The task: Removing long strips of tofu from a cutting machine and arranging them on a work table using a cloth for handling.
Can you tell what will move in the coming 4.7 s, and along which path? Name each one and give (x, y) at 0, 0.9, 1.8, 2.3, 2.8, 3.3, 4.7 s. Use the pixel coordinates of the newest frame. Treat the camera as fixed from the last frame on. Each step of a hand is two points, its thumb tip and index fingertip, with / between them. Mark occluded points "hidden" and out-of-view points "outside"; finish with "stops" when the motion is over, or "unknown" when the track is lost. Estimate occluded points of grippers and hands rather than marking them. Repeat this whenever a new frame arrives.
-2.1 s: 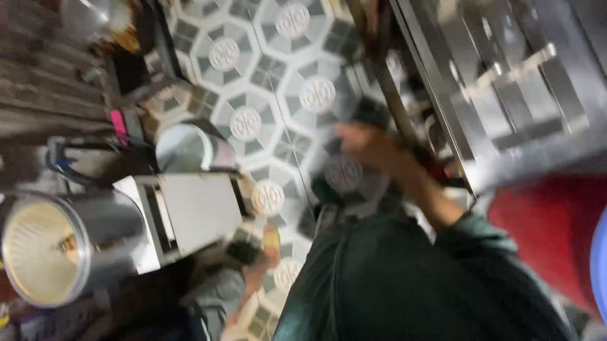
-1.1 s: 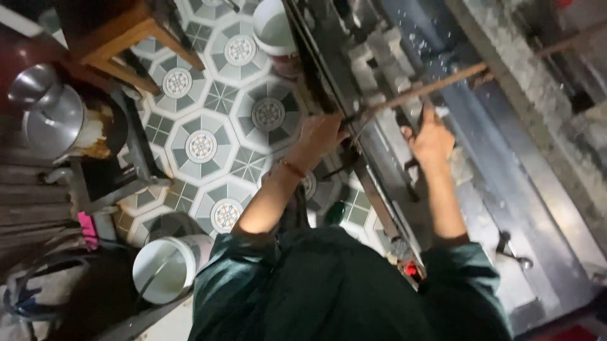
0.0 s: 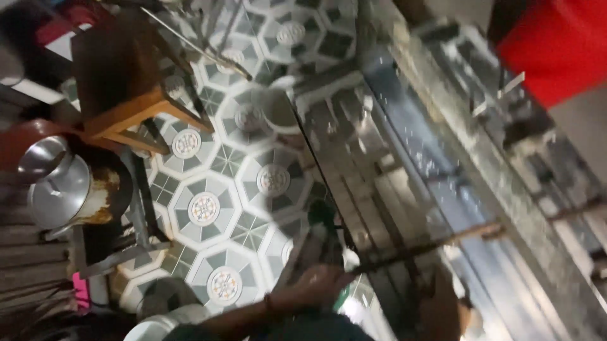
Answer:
rusty rebar rod: (432, 248) (434, 239) (324, 77) (333, 68) stops
metal clamp lever with hook: hidden (359, 261) (349, 266) (323, 211) (308, 183) (319, 181) hidden
steel double-bar press lid: (394, 218) (394, 218) (394, 218) (394, 218) (394, 218) (413, 251) outside
left hand: (354, 275)/(342, 293) (347, 282)/(350, 264) (276, 115)/(261, 113) (272, 76)/(262, 79) (216, 162)/(211, 158) (228, 155)/(230, 152) (396, 301)/(421, 283)
right hand: (420, 280)/(430, 284) (360, 254)/(360, 266) (353, 284)/(350, 277) (305, 236)/(311, 234) (302, 185)/(298, 193) (334, 208)/(344, 211) outside

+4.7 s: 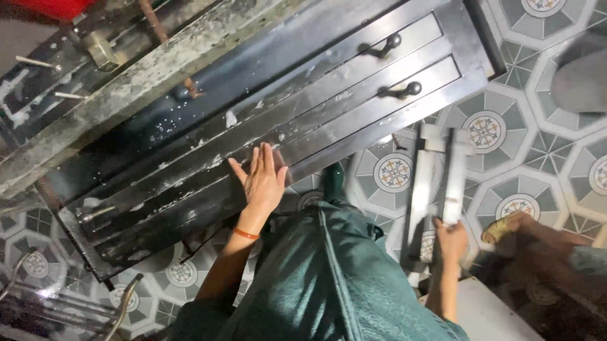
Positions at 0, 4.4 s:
steel double-bar press lid: (438, 194) (417, 140)
left hand: (286, 169)/(266, 146) (175, 269)/(190, 261)
right hand: (433, 219)/(448, 225) (441, 138)/(437, 134)

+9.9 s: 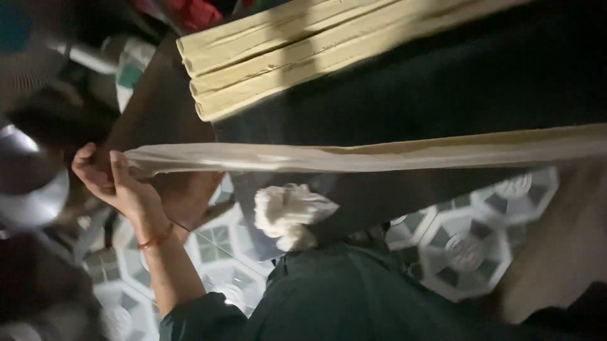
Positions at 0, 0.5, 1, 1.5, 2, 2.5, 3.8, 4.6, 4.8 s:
long tofu strip: (389, 154) (426, 104) (395, 118) (379, 126) stops
long white wrapping cloth: (379, 159) (424, 108) (395, 119) (376, 130) (358, 132) (368, 136) (373, 127) (398, 133) (419, 124)
crumpled white cloth: (290, 214) (290, 214) (290, 214) (290, 214) (290, 214) (290, 214) (318, 290) (290, 312) hidden
left hand: (113, 154)/(95, 150) (217, 164)/(216, 155) (247, 174)/(242, 170) (248, 193)/(251, 193) (248, 204)/(251, 202) (257, 215)/(256, 215) (334, 298)/(310, 306) (281, 195)/(274, 198) (264, 208)/(259, 210)

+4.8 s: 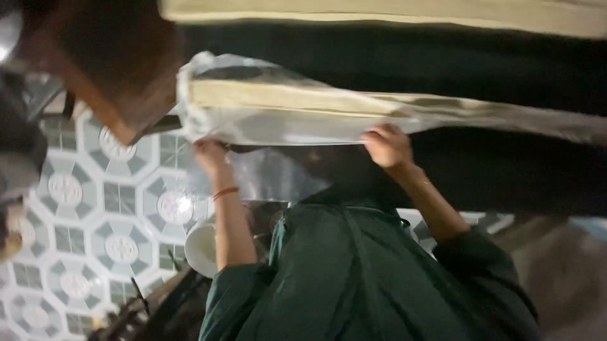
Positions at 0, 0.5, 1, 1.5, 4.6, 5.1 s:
long tofu strip: (408, 106) (408, 106) (408, 106) (408, 106) (380, 111) (405, 45)
long white wrapping cloth: (398, 118) (386, 132) (392, 136) (394, 136) (361, 87) (359, 138)
left hand: (210, 140)/(205, 140) (182, 136)/(179, 132) (438, 164)/(428, 149) (474, 166)/(479, 163) (13, 10)/outside (34, 63)/(43, 59)
right hand: (364, 139)/(362, 137) (517, 134)/(523, 142) (507, 158)/(508, 160) outside unknown

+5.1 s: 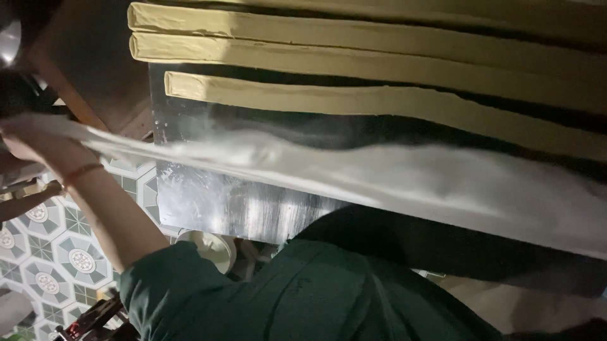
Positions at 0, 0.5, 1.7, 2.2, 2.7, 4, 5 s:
long tofu strip: (398, 100) (398, 100) (409, 103) (383, 105) (363, 102) (352, 102) (322, 95)
long white wrapping cloth: (351, 175) (365, 215) stops
left hand: (9, 120)/(21, 110) (156, 156)/(147, 158) (392, 99)/(403, 86) (297, 94)/(299, 79) (215, 94)/(216, 67) (211, 89)/(210, 77) (150, 94)/(151, 58)

